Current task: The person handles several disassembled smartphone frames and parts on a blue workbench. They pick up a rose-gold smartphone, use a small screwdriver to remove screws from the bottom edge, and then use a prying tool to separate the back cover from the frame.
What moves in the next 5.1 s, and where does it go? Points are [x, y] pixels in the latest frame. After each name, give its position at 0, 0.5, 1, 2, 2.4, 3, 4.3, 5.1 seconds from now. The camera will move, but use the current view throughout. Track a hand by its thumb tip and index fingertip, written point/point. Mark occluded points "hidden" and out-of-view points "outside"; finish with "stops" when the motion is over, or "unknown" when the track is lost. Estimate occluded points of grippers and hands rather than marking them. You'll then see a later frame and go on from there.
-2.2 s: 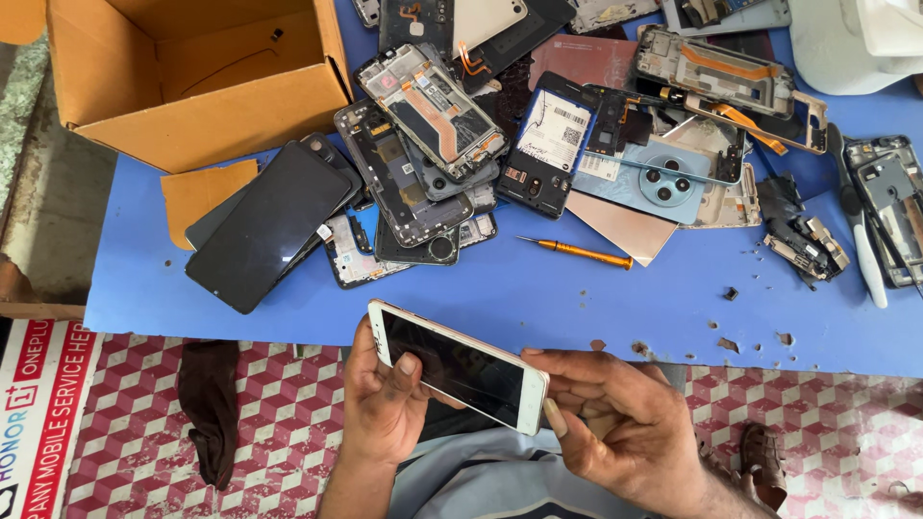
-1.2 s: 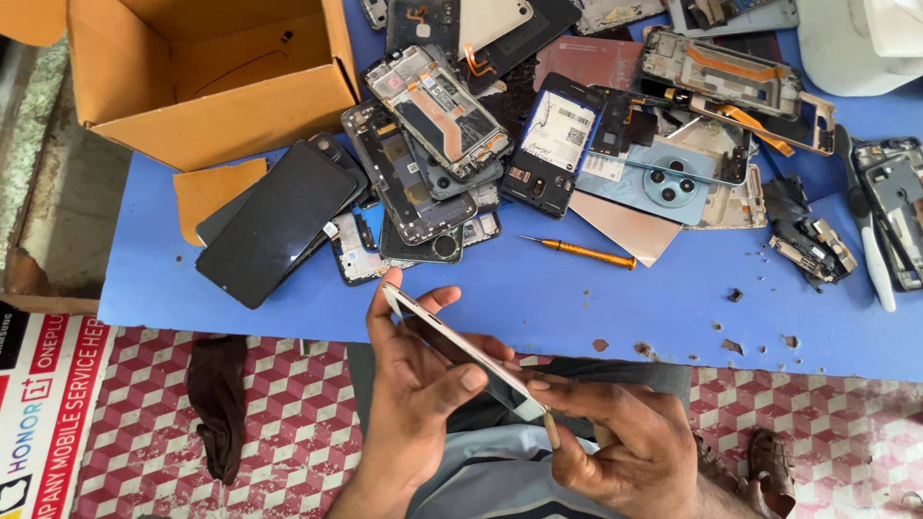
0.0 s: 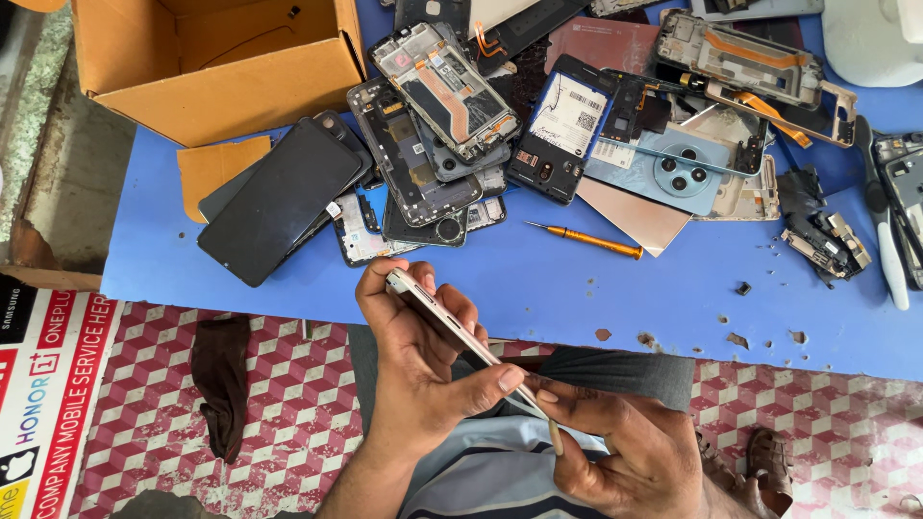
rose-gold smartphone with white front: [464, 343] [465, 341] [466, 316] [482, 327] [468, 318] [468, 320] [459, 316] [460, 321]
left hand: [516, 379]/[411, 266] [519, 372]/[412, 261] [526, 350]/[425, 239] [531, 376]/[454, 242] [509, 363]/[446, 227] [519, 361]/[440, 234] [505, 346]/[426, 223] [515, 364]/[417, 237]
right hand: [557, 422]/[559, 396] [564, 420]/[553, 371] [552, 406]/[545, 354] [548, 407]/[533, 368] [548, 427]/[525, 370] [546, 422]/[531, 371] [537, 428]/[531, 373] [548, 422]/[539, 374]

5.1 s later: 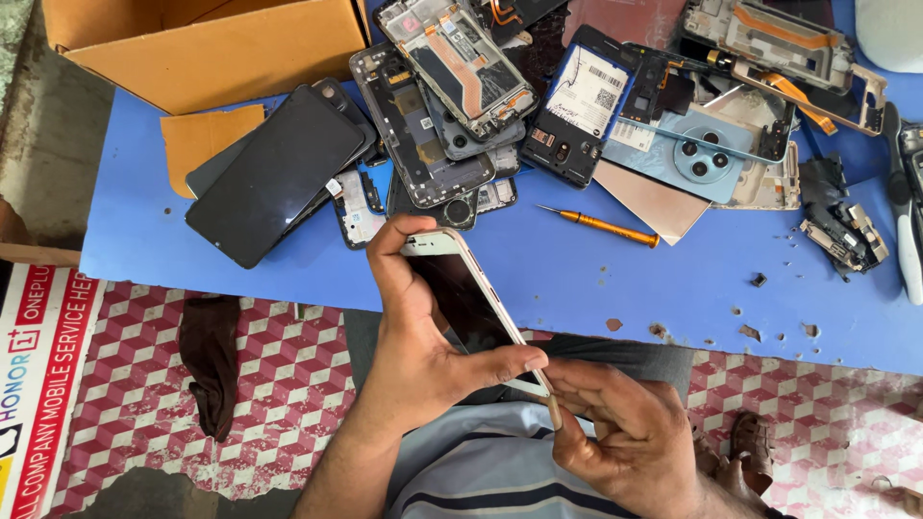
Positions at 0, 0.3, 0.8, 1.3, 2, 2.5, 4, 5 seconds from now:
rose-gold smartphone with white front: [475, 310] [475, 314] [478, 317] [484, 322] [431, 307] [425, 271] [515, 263] [524, 239]
left hand: [541, 361]/[434, 219] [543, 366]/[433, 226] [544, 375]/[440, 238] [545, 386]/[452, 240] [460, 336]/[385, 201] [441, 287]/[401, 162] [419, 236]/[464, 223] [446, 239]/[444, 154]
right hand: [560, 413]/[553, 366] [558, 411]/[550, 362] [554, 416]/[545, 366] [571, 411]/[550, 369] [603, 359]/[587, 357] [589, 320]/[553, 316] [617, 260]/[560, 258] [612, 240]/[550, 260]

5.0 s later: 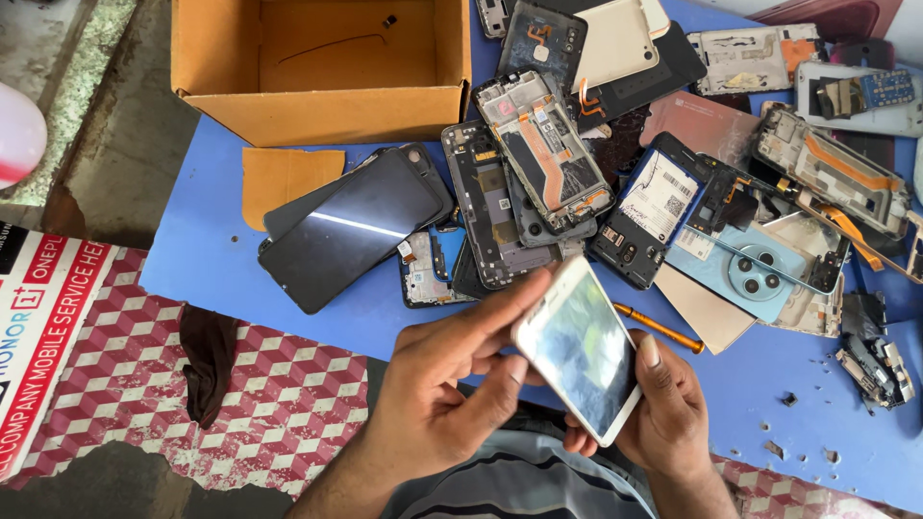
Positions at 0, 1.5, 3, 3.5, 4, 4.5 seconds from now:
rose-gold smartphone with white front: [581, 349] [605, 344] [611, 321] [615, 315] [597, 315] [585, 324]
left hand: [524, 365]/[533, 277] [583, 379]/[586, 316] [590, 433]/[581, 314] [563, 420]/[572, 328] [539, 411]/[549, 329] [541, 422]/[538, 325]
right hand: [657, 350]/[589, 352] [636, 355]/[596, 346] [644, 343]/[610, 320] [634, 346]/[614, 320] [605, 349]/[602, 323] [599, 353]/[595, 330]

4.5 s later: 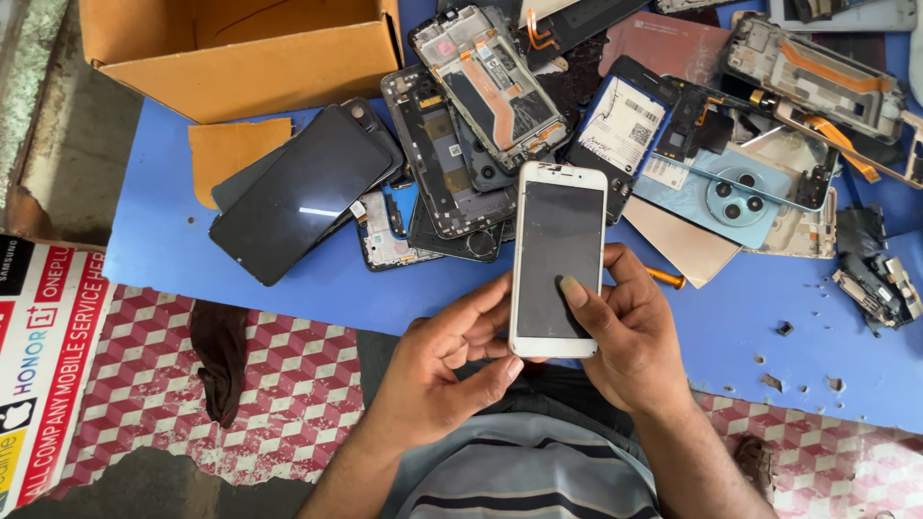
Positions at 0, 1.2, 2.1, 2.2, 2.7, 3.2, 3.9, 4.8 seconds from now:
rose-gold smartphone with white front: [558, 261] [443, 297] [403, 285] [403, 285] [401, 286] [422, 294] [434, 285] [436, 272]
small orange screwdriver: [656, 275] [585, 265] [515, 336] [515, 335] [539, 275] [594, 250] stops
left hand: [516, 362]/[508, 266] [400, 294]/[408, 261] [380, 292]/[363, 252] [380, 295]/[362, 255] [376, 297]/[359, 252] [394, 303]/[382, 255] [422, 305]/[389, 259] [410, 285]/[393, 237]
right hand: [578, 291]/[574, 269] [593, 282]/[591, 254] [517, 341]/[529, 334] [516, 338]/[528, 331] [542, 293]/[545, 284] [523, 356]/[529, 282] [532, 350]/[519, 288] [530, 339]/[519, 285]

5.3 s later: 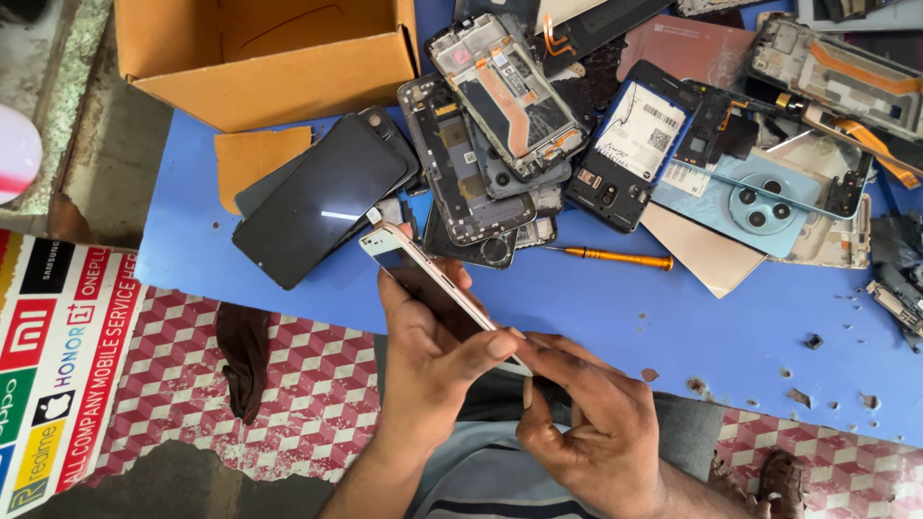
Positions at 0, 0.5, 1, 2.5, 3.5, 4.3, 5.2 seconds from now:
rose-gold smartphone with white front: [443, 297] [441, 308] [440, 307] [451, 316] [442, 342] [404, 334] [454, 332]
small orange screwdriver: [613, 257] [613, 257] [613, 257] [613, 257] [613, 257] [571, 330] [549, 378]
left hand: [505, 336]/[415, 238] [509, 334]/[426, 243] [510, 333]/[446, 283] [522, 392]/[450, 273] [489, 407]/[467, 275] [419, 364]/[420, 291] [462, 350]/[460, 304]
right hand: [533, 390]/[523, 336] [533, 396]/[524, 341] [530, 399]/[518, 344] [536, 404]/[540, 355] [589, 348]/[588, 308] [563, 332]/[573, 330] [543, 376]/[557, 366]

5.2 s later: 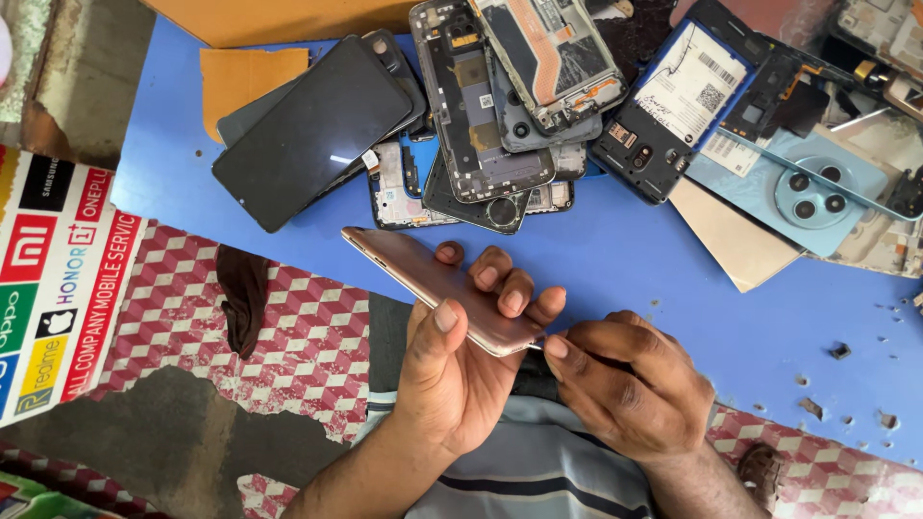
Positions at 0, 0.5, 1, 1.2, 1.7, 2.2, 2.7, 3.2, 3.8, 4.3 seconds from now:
rose-gold smartphone with white front: [444, 290] [453, 290] [451, 288] [451, 287] [447, 290] [441, 291] [458, 294] [484, 309] [488, 306] [479, 301]
small orange screwdriver: [548, 350] [552, 350] [553, 347] [556, 350] [552, 338] [556, 331] [559, 336] [572, 362] [593, 376] [571, 356]
left hand: [449, 312]/[456, 258] [454, 302]/[465, 265] [452, 293]/[462, 267] [452, 291]/[462, 265] [456, 292]/[456, 265] [472, 306]/[447, 259] [476, 310]/[464, 261] [484, 325]/[492, 278] [495, 321]/[496, 276] [479, 315]/[484, 271]
right hand: [541, 347]/[558, 339] [546, 344]/[563, 347] [547, 349]/[566, 343] [550, 347]/[570, 342] [550, 337]/[567, 335] [550, 330]/[571, 324] [558, 336]/[575, 333] [558, 349]/[583, 350] [590, 366]/[613, 365] [561, 348]/[588, 351]

